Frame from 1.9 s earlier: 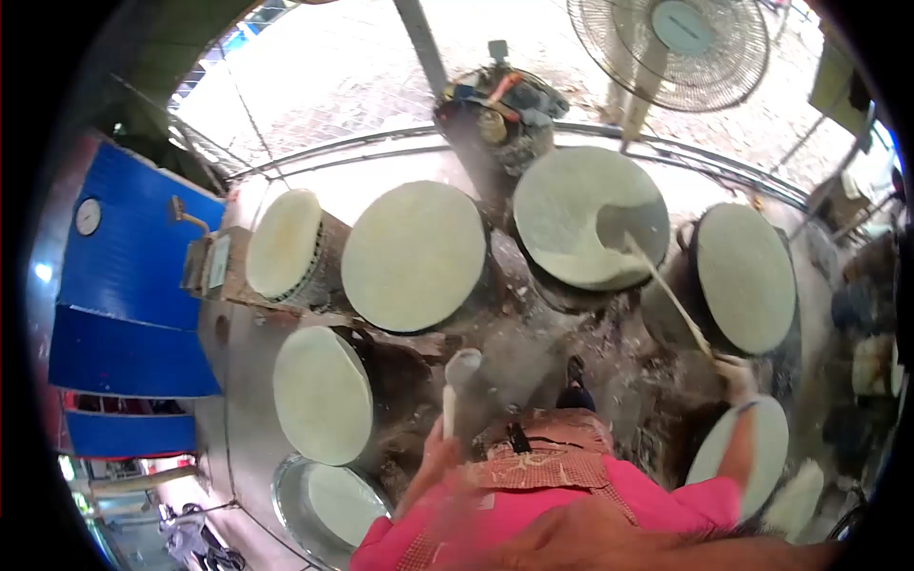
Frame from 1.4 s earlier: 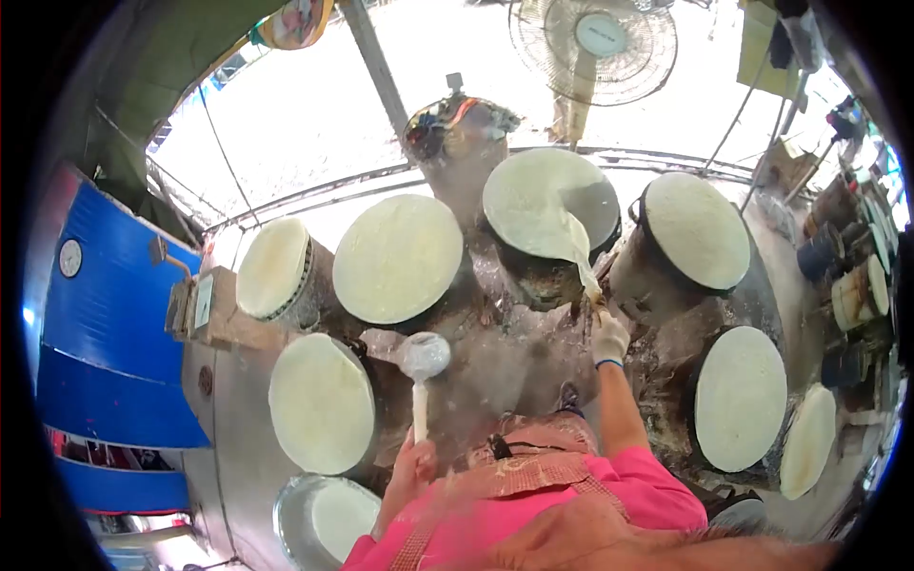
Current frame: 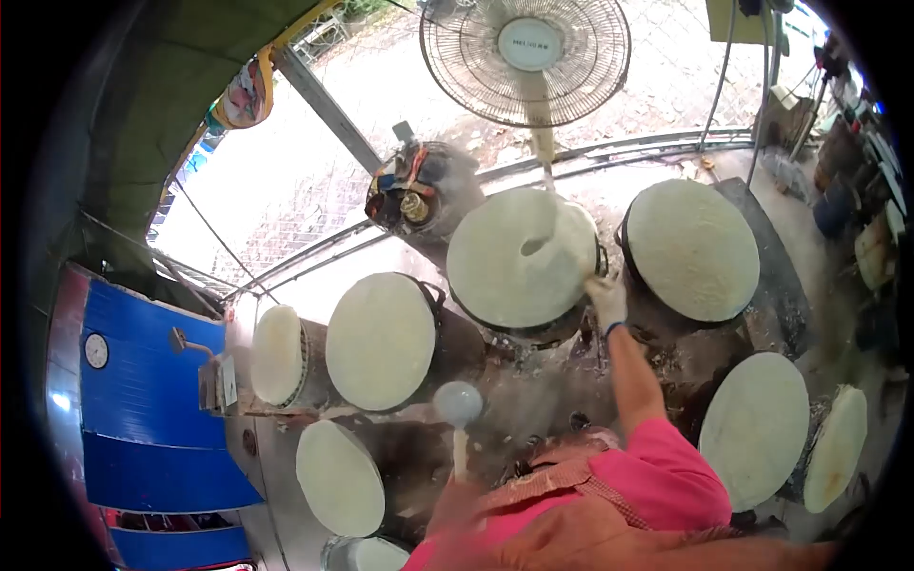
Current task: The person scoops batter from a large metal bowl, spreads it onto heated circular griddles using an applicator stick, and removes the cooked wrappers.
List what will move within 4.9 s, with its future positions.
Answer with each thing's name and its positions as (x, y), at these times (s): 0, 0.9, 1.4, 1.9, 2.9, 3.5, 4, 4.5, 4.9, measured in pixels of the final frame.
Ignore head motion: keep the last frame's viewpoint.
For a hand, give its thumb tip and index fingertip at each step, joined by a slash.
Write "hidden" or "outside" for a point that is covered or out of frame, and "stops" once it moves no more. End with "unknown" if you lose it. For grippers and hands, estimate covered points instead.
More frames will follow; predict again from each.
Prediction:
metal ladle with pale handle: (460, 431) (437, 405) (493, 309) (453, 402) outside outside outside (407, 554) (394, 560)
long batter-coated applicator stick: (590, 250) (558, 274) (550, 314) (485, 337) (393, 510) (394, 550) (336, 520) (201, 320) (278, 289)
thin round cooked wrapper: (340, 478) (340, 478) (340, 478) (340, 478) (340, 478) (340, 478) (331, 482) (237, 382) (282, 352)
left hand: (459, 469)/(452, 483) (439, 437)/(432, 451) (510, 323)/(503, 326) (456, 427)/(461, 423) outside outside outside (422, 565)/(427, 560) (405, 570)/(408, 567)
right hand: (584, 283)/(586, 280) (603, 297)/(609, 299) (582, 354)/(586, 353) (565, 396)/(569, 373) (442, 505)/(438, 493) (393, 509)/(381, 504) (317, 495)/(311, 492) (224, 340)/(229, 339) (294, 326)/(301, 327)

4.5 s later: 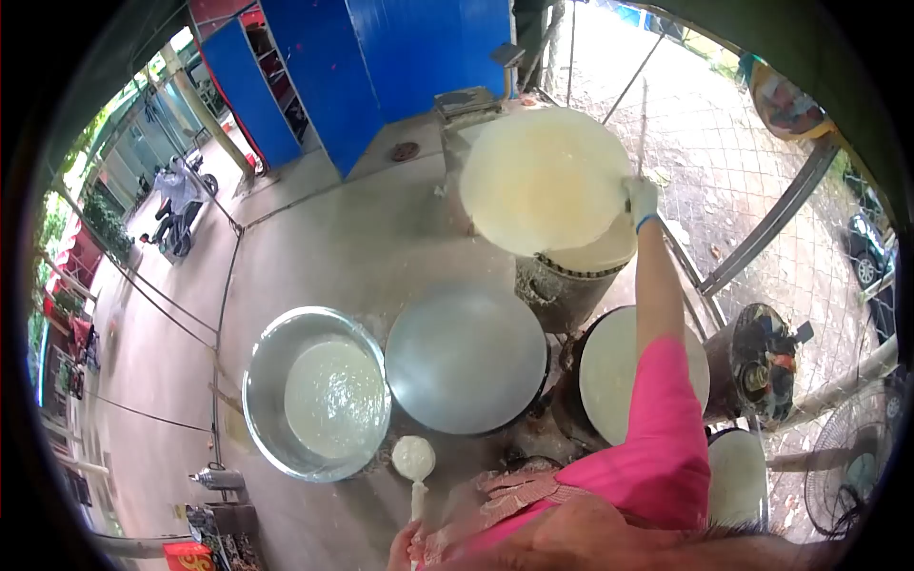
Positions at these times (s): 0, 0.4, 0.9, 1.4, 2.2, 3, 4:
metal ladle with pale handle: (418, 491) (405, 479) (329, 466) (300, 450) (106, 383) (264, 431) outside
long batter-coated applicator stick: (641, 140) (664, 224) (425, 286) (322, 439) (200, 369) (309, 507) outside
thin round cooked wrapper: (546, 181) (578, 222) stops
left hand: (415, 515)/(425, 518) (400, 499)/(408, 503) (338, 493)/(346, 498) (307, 448)/(308, 448) (119, 404)/(121, 404) (251, 434)/(243, 433) outside
right hand: (623, 179)/(625, 185) (628, 251)/(625, 258) (475, 307)/(481, 300) (348, 452)/(362, 445) (249, 452)/(260, 445) (309, 551)/(326, 555) outside

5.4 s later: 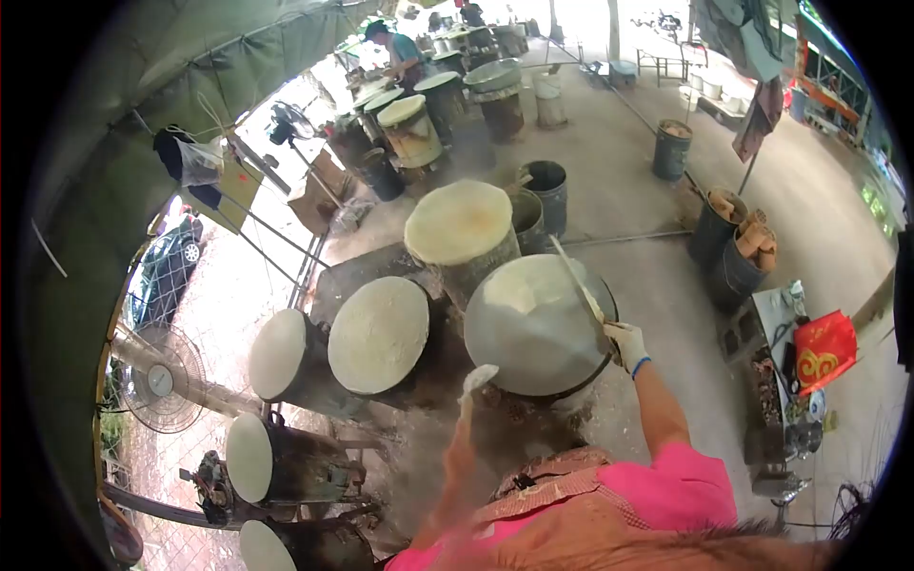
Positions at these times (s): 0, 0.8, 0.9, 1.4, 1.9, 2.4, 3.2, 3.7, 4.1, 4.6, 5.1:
metal ladle with pale handle: (467, 401) (470, 455) (475, 463) (476, 482) (478, 493) (460, 512) (434, 539) (442, 526) (488, 487) (489, 486) (457, 489)
long batter-coated applicator stick: (583, 288) (539, 289) (537, 317) (546, 342) (562, 339) (615, 369) (531, 420) (605, 374) (617, 339) (589, 267) (572, 368)
left hand: (469, 443)/(458, 419) (486, 490)/(468, 474) (489, 493)/(471, 479) (497, 509)/(477, 497) (507, 522)/(486, 512) (482, 545)/(464, 529) outside/(446, 558) (463, 568)/(462, 551) (489, 539)/(487, 545) (498, 524)/(504, 517) (463, 519)/(464, 508)
right hand: (596, 334)/(595, 335) (584, 300)/(587, 304) (592, 323)/(594, 327) (605, 327)/(606, 328) (620, 310)/(622, 312) (693, 359)/(689, 361) (571, 449)/(575, 443) (620, 406)/(625, 406) (629, 371)/(633, 372) (617, 301)/(614, 299) (592, 390)/(589, 392)

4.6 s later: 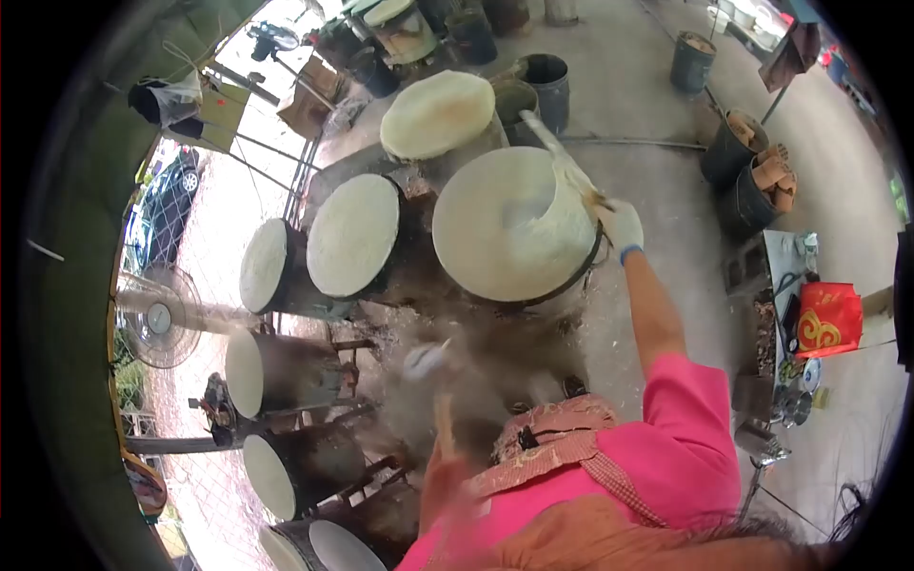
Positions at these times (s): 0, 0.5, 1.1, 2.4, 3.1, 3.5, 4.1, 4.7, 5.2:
metal ladle with pale handle: (443, 398) (410, 399) (421, 334) (394, 505) outside outside hidden outside outside
long batter-coated applicator stick: (566, 164) (539, 276) (592, 237) (360, 420) outside outside outside outside (286, 530)
left hand: (450, 440)/(456, 433) (414, 432)/(415, 420) (429, 367)/(427, 364) (410, 508)/(412, 505) outside outside outside outside outside
right hand: (596, 205)/(595, 203) (559, 303)/(557, 306) (609, 269)/(610, 265) (394, 403)/(401, 400) (454, 567)/(443, 562) (437, 558)/(427, 550) outside (350, 550)/(352, 539) (289, 498)/(287, 492)

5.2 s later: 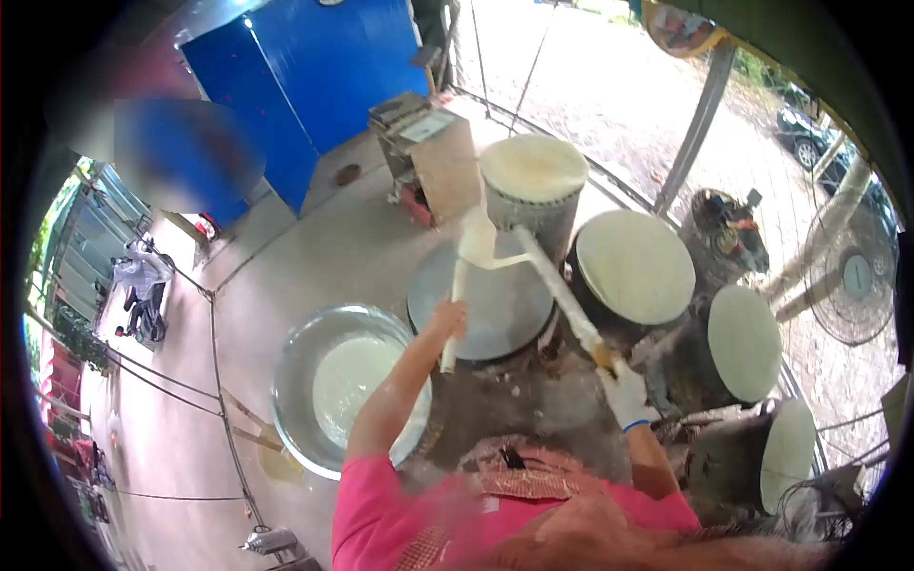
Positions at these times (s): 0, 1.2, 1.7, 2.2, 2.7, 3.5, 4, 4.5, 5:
metal ladle with pale handle: (461, 271) (404, 358) (407, 367) (405, 395) (402, 429) (406, 454) (396, 475) (358, 489) (363, 503)
long batter-coated applicator stick: (566, 300) (494, 279) (498, 278) (478, 290) (499, 245) (487, 309) (547, 340) (472, 379) (523, 353)
left hand: (463, 300)/(458, 303) (399, 408)/(392, 381) (410, 410)/(397, 384) (423, 423)/(409, 397) (429, 443)/(412, 420) (437, 486)/(416, 466) (418, 510)/(397, 493) (386, 529)/(362, 506) (381, 543)/(385, 551)
right hand: (597, 369)/(605, 364) (517, 311)/(520, 308) (524, 305)/(525, 308) (531, 307)/(533, 311) (526, 271)/(527, 273) (547, 285)/(550, 288) (620, 335)/(617, 333) (497, 420)/(503, 416) (535, 393)/(539, 389)

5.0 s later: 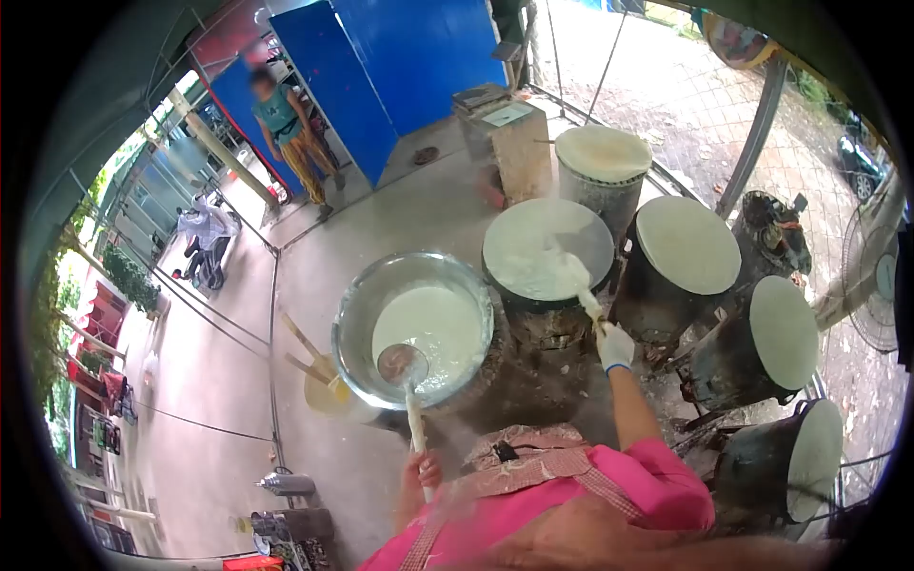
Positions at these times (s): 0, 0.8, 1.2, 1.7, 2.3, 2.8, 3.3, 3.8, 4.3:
metal ladle with pale handle: (411, 403) (471, 383) (488, 371) (454, 380) (463, 341) (528, 269) (504, 301) (569, 355) (581, 332)
long batter-coated applicator stick: (583, 290) (605, 257) (595, 223) (585, 272) (584, 259) (571, 284) (569, 284) (700, 287) (683, 295)
left hand: (417, 448)/(419, 459) (479, 429)/(478, 426) (491, 406)/(486, 415) (459, 408)/(454, 418) (463, 368)/(463, 375) (537, 286)/(531, 286) (487, 327)/(487, 345) (557, 370)/(552, 382) (567, 343)/(559, 353)
right hand: (590, 328)/(593, 328) (614, 281)/(615, 288) (608, 242)/(612, 244) (596, 292)/(597, 299) (615, 270)/(617, 273) (592, 320)/(599, 319) (591, 320)/(595, 315) (710, 337)/(718, 334) (705, 350)/(705, 346)

